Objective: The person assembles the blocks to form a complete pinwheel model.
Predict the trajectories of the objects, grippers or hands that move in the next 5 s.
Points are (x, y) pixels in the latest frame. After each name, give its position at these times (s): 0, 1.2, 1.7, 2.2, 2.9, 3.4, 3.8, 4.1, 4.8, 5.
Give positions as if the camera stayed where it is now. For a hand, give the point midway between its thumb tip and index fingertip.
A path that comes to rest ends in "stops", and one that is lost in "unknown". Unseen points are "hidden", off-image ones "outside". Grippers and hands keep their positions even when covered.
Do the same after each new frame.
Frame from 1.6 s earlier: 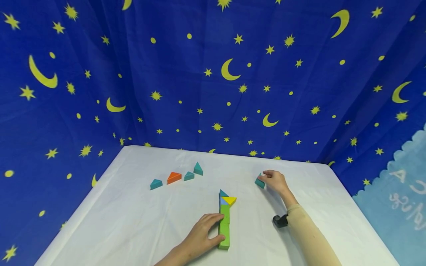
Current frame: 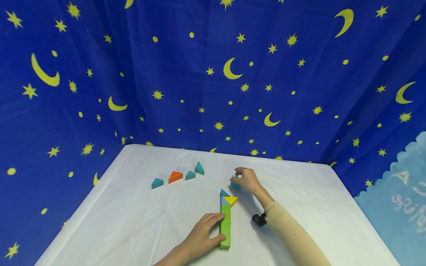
teal triangular block: (235, 184) (227, 190) stops
right hand: (231, 175) (223, 180) (223, 181) (223, 182) (219, 183) (219, 182) (225, 176) (231, 174) (234, 201) (233, 209)

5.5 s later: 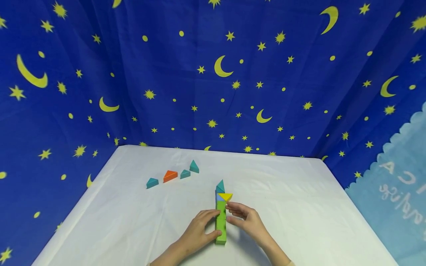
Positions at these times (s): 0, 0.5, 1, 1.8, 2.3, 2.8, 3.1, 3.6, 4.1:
left hand: (220, 221) (220, 221) (220, 221) (220, 221) (220, 221) (220, 221) (218, 216) (190, 169) (186, 169)
right hand: (226, 210) (227, 208) (228, 177) (225, 207) (223, 217) stops

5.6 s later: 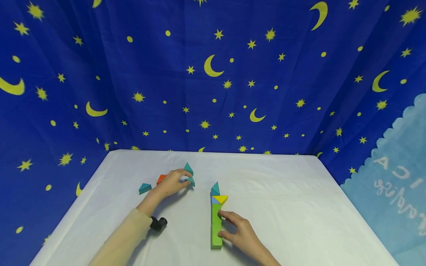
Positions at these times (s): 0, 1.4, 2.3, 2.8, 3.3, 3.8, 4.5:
teal triangular block: (190, 181) (207, 190) stops
left hand: (189, 180) (207, 190) (206, 192) (202, 186) (188, 165) (187, 165) (186, 169)

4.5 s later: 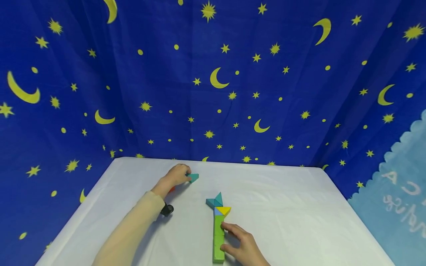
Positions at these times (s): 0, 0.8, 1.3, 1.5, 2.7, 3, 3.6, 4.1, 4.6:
teal triangular block: (193, 177) (190, 177) (191, 178) (191, 179) (192, 181) (194, 185) (202, 203) (206, 203) (208, 203)
left hand: (189, 178) (186, 182) (187, 173) (188, 176) (191, 179) (192, 183) (200, 201) (204, 203) (205, 203)

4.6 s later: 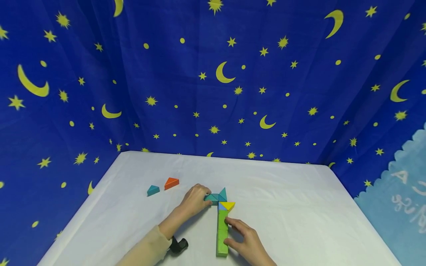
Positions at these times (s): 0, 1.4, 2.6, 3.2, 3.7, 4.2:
teal triangular block: (153, 190) hidden (154, 190) (173, 192) (196, 200) (208, 212)
left hand: (209, 199) (177, 184) (151, 188) (170, 193) (193, 201) (207, 214)

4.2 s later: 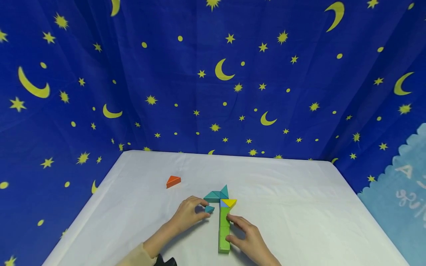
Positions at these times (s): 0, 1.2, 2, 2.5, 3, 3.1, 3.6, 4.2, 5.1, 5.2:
teal triangular block: (209, 209) (212, 212) (216, 204) stops
left hand: (208, 211) (209, 215) (213, 207) (213, 206) (213, 206) (213, 206) (213, 205) (173, 176) (168, 181) (168, 181)

